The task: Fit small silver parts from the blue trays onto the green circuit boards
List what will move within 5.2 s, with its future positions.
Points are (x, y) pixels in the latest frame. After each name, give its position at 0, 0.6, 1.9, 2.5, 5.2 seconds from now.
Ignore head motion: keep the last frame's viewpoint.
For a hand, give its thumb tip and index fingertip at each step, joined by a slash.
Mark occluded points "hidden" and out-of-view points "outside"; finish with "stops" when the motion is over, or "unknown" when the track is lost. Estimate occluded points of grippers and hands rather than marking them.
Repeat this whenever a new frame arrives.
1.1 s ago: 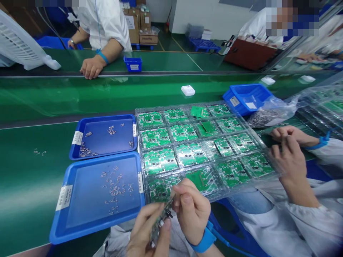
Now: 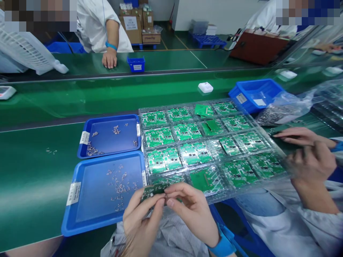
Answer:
green circuit board: (155, 193) (157, 192) (159, 195) (97, 193) (176, 188)
right hand: (165, 200)/(165, 193) (165, 198)/(163, 197) (163, 186)/(161, 187) (135, 181)/(136, 182) (196, 182)/(194, 187)

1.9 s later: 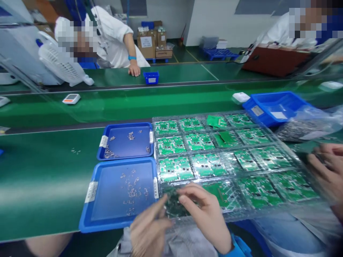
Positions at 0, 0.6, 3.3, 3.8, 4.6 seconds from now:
green circuit board: (173, 203) (115, 194) (191, 197) (187, 187) (182, 188)
right hand: (177, 194)/(174, 195) (147, 186)/(147, 188) (212, 194)/(210, 198) (198, 195)/(194, 194) (195, 173)/(193, 180)

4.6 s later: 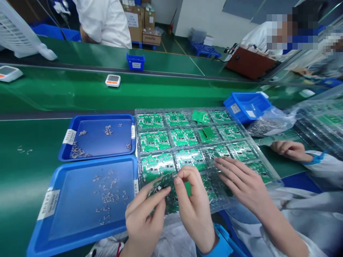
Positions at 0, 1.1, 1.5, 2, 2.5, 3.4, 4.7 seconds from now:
green circuit board: (165, 191) (177, 202) (182, 204) (205, 197) (226, 188) (229, 191) (204, 208)
green circuit board: hidden hidden hidden (160, 197) (160, 197) (180, 178) (151, 210)
left hand: (159, 193)/(170, 189) (175, 220)/(182, 224) (175, 221)/(182, 228) (170, 217)/(179, 226) (158, 205)/(167, 203) (186, 184)/(173, 203) (137, 214)/(143, 217)
right hand: (179, 175)/(177, 183) (190, 185)/(186, 196) (192, 188)/(187, 196) (210, 186)/(206, 191) (229, 183)/(228, 189) (223, 179)/(222, 180) (114, 125)/(119, 122)

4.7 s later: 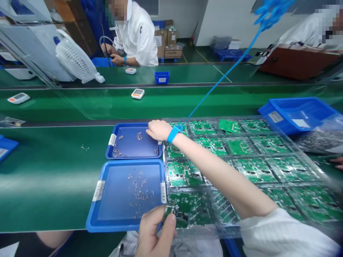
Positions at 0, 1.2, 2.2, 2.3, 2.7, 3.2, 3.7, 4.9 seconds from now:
green circuit board: (178, 216) (126, 172) (147, 175) (147, 178) (149, 185) (154, 179) (151, 178) (155, 175)
small silver part: hidden hidden (161, 194) (162, 195) (165, 199) (169, 201) (166, 196) (168, 190)
left hand: (169, 213)/(172, 219) (132, 178)/(137, 174) (153, 190)/(159, 193) (153, 193)/(160, 197) (158, 199)/(163, 199) (160, 194)/(166, 198) (161, 194)/(164, 193) (163, 189)/(166, 189)
right hand: (146, 132)/(149, 129) (137, 156)/(137, 152) (165, 195)/(160, 190) (166, 194)/(162, 193) (170, 201)/(164, 194) (173, 199)/(171, 198) (172, 198)/(169, 194) (173, 194)/(169, 190)

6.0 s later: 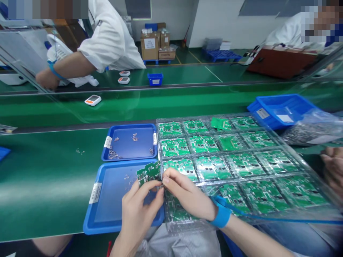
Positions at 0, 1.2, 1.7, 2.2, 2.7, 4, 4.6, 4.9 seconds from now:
green circuit board: (150, 173) (148, 188) (149, 202) (141, 191) (150, 198) (138, 141) (146, 171) (145, 172)
small silver part: (162, 183) (164, 185) (165, 193) (160, 191) (163, 189) hidden hidden hidden
left hand: (159, 185)/(160, 184) (155, 189)/(160, 190) (155, 197)/(161, 197) (151, 188)/(154, 191) (156, 190)/(158, 191) (137, 146)/(139, 145) (165, 190)/(163, 174) (162, 187)/(161, 175)
right hand: (161, 175)/(166, 187) (166, 179)/(170, 194) (159, 188)/(167, 199) (162, 197)/(159, 192) (168, 190)/(168, 204) (181, 177)/(184, 192) (174, 188)/(169, 193) (172, 190)/(169, 185)

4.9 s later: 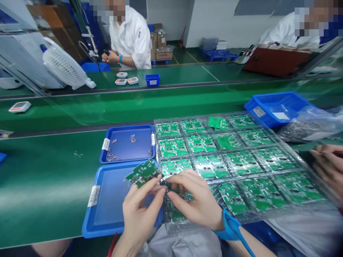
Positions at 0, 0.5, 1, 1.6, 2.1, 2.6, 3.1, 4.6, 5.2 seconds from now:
green circuit board: (143, 173) (151, 170) (156, 175) (171, 192) (173, 194) (166, 185) (159, 184) (165, 192) (168, 194)
left hand: (159, 188)/(158, 176) (168, 189)/(165, 174) (166, 191)/(167, 180) (163, 209)/(173, 220) (165, 210)/(172, 221) (167, 199)/(172, 207) (161, 199)/(166, 201) (160, 198)/(162, 184) (158, 204)/(164, 192)
right hand: (169, 191)/(167, 185) (170, 195)/(168, 194) (173, 197)/(169, 199) (182, 179)/(184, 185) (184, 179)/(186, 186) (174, 203)/(169, 203) (167, 202)/(168, 202) (172, 179)/(165, 179) (169, 179)/(163, 182)

